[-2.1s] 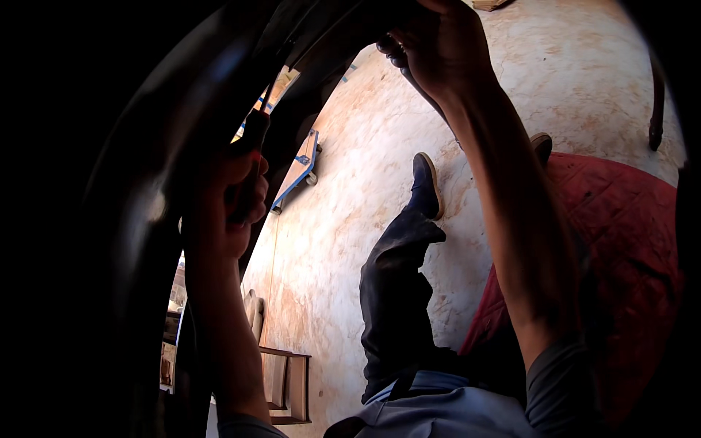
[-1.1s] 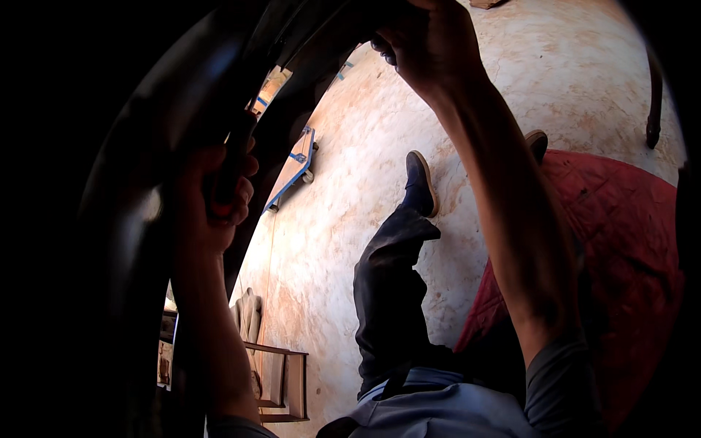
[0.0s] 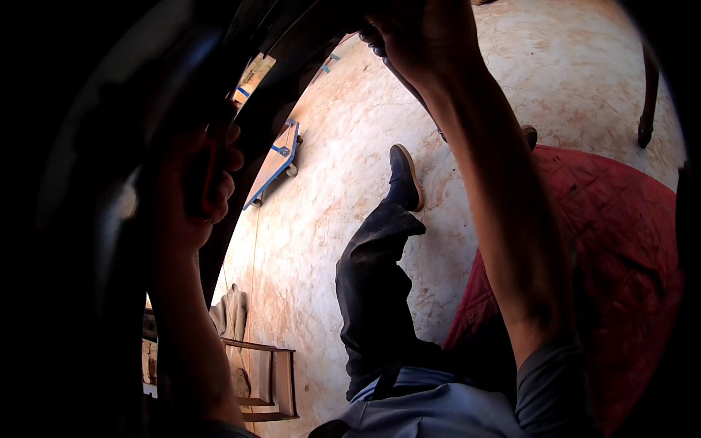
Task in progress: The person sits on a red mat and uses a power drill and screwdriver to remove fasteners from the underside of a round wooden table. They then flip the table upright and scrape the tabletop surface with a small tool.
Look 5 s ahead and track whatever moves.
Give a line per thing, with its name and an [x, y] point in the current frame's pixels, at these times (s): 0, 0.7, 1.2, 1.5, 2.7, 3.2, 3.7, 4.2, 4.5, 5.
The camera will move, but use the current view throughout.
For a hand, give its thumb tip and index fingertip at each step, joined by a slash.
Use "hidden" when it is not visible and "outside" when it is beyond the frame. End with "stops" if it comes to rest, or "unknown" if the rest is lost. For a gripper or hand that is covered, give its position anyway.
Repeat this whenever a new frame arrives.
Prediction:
red and black screwdriver: [216, 137] [190, 142] [190, 151] [209, 135] [604, 379] [597, 379] [610, 347] [602, 349] [605, 349] [612, 345]
left hand: [205, 122]/[227, 131] [178, 123]/[204, 157] [193, 137]/[202, 167] [193, 134]/[219, 125] unknown
right hand: outside outside outside outside [595, 389]/[589, 392] [590, 392]/[581, 394] [607, 363]/[598, 369] [614, 365]/[604, 369] [614, 363]/[603, 369] [609, 365]/[596, 373]

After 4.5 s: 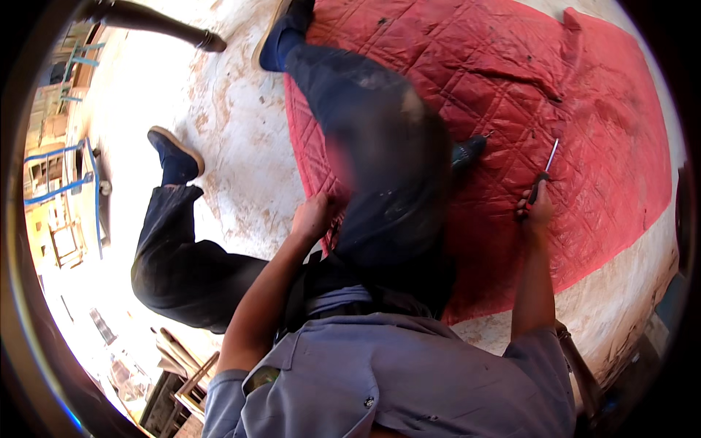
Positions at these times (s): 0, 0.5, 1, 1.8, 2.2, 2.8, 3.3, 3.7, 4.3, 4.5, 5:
red and black screwdriver: [541, 181] [541, 179] [539, 175] [543, 173] [540, 174] [540, 175] [529, 146] [448, 75] stops
green and black cordless drill: [464, 155] [464, 155] [464, 155] [444, 135] [440, 132] [446, 135] [262, 61] [112, 204] [119, 133] [129, 144] [108, 208]
left hand: [334, 210]/[329, 206] [225, 183]/[225, 174] [371, 69]/[378, 65] [472, 146]/[464, 146] [481, 150]/[457, 144] [479, 147]/[456, 141] [161, 20]/[230, 10] [56, 155]/[81, 149] [65, 138]/[113, 123] [56, 139]/[80, 145] [43, 182]/[73, 164]
right hand: [543, 181]/[533, 188] [539, 184]/[527, 195] [534, 188]/[524, 201] [533, 186]/[523, 202] [531, 189]/[522, 201] [531, 186]/[521, 199] [515, 156]/[510, 165] [492, 139]/[496, 127] [527, 183]/[525, 196] [530, 194]/[529, 195] [531, 191]/[531, 212]

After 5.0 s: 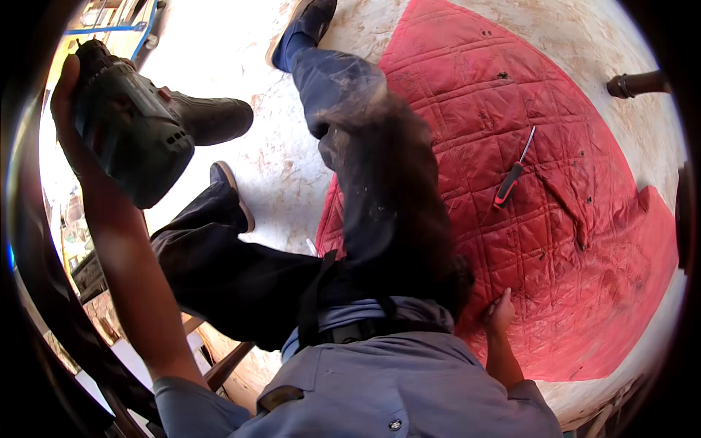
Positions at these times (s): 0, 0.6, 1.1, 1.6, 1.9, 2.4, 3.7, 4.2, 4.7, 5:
green and black cordless drill: [140, 123] [191, 257] [202, 316] [178, 325] [133, 344] [105, 427] [105, 431] [100, 429] [105, 435] hidden
left hand: [71, 77]/[117, 60] [136, 222]/[172, 216] [161, 288]/[188, 283] [142, 316]/[180, 304] [146, 390]/[148, 362] outside stops
right hand: [510, 288]/[498, 303] [534, 262]/[528, 274] [292, 304]/[236, 249] [242, 307]/[205, 295] [188, 344]/[172, 311] [114, 415]/[113, 393] [102, 429]/[117, 420] [102, 433]/[117, 422] unknown

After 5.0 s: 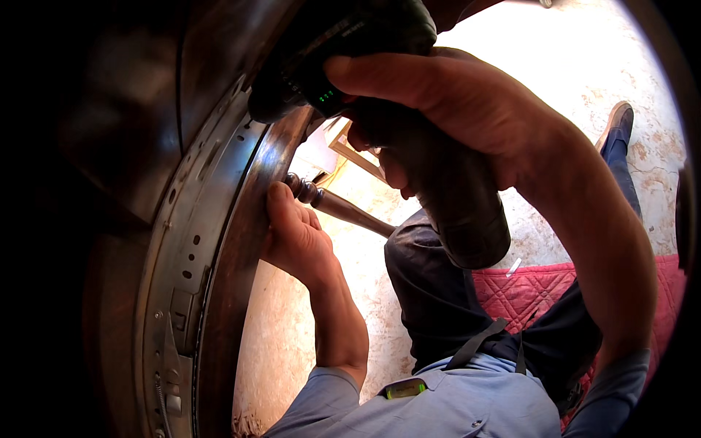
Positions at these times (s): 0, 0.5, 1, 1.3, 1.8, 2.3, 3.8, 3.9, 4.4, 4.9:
red and black screwdriver: hidden hidden hidden hidden hidden hidden [608, 281] [588, 266] [557, 245] [517, 215]
green and black cordless drill: [372, 85] [365, 90] [366, 91] [363, 98] [468, 123] [664, 301] [652, 308] stops
left hand: [272, 181]/[294, 231] [276, 186]/[297, 227] [271, 184]/[293, 235] [270, 184]/[295, 229] [247, 179]/[265, 179] [395, 182]/[399, 164] [530, 154]/[542, 159] [518, 151]/[531, 155] [474, 153]/[494, 151] [413, 144]/[432, 133]
right hand: [359, 75]/[361, 128] [330, 96]/[336, 123] [334, 95]/[334, 125] [342, 107]/[344, 127] [511, 139]/[498, 130] unknown

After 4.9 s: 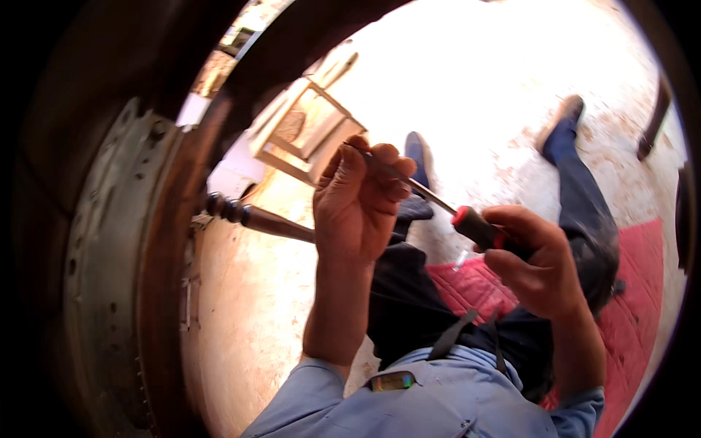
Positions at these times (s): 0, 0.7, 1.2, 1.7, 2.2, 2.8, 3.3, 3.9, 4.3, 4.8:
red and black screwdriver: [466, 221] [298, 78] [266, 79] [238, 85] [208, 96] [190, 99] [149, 95] [232, 89] [214, 91] [198, 98]
left hand: [338, 152]/[360, 138] [157, 146]/[156, 132] [152, 157]/[152, 141] [157, 146]/[158, 130] [158, 139]/[163, 115] [158, 140]/[165, 118] [152, 139]/[164, 118] [164, 135]/[170, 121] [164, 138]/[168, 123] [163, 138]/[163, 125]
right hand: [485, 256]/[485, 217] [458, 84]/[444, 17] [417, 63]/outside [412, 43]/outside [422, 61]/[380, 10] [411, 76]/outside outside/[349, 34] [374, 81]/[360, 36] [360, 79]/[335, 30] [399, 82]/[350, 16]

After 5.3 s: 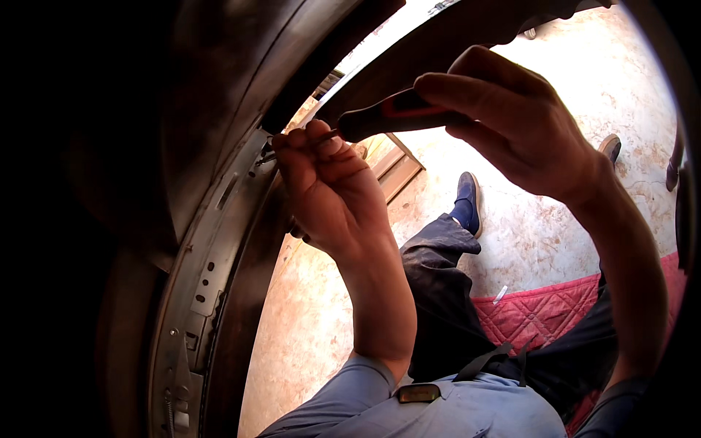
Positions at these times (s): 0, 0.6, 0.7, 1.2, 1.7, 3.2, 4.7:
red and black screwdriver: [367, 123] [365, 119] [363, 130] [360, 122] [364, 139] [362, 139] [364, 131]
left hand: [279, 145]/[284, 134] [277, 152]/[285, 141] [272, 155]/[282, 145] [272, 156]/[276, 141] [286, 157]/[294, 148] [281, 153]/[287, 146] [290, 142]/[296, 139]
right hand: [450, 116]/[423, 92] [430, 113]/[413, 108] [421, 115]/[407, 90] [425, 114]/[395, 74] [422, 146]/[401, 98] [397, 129]/[376, 107] [412, 142]/[389, 120]

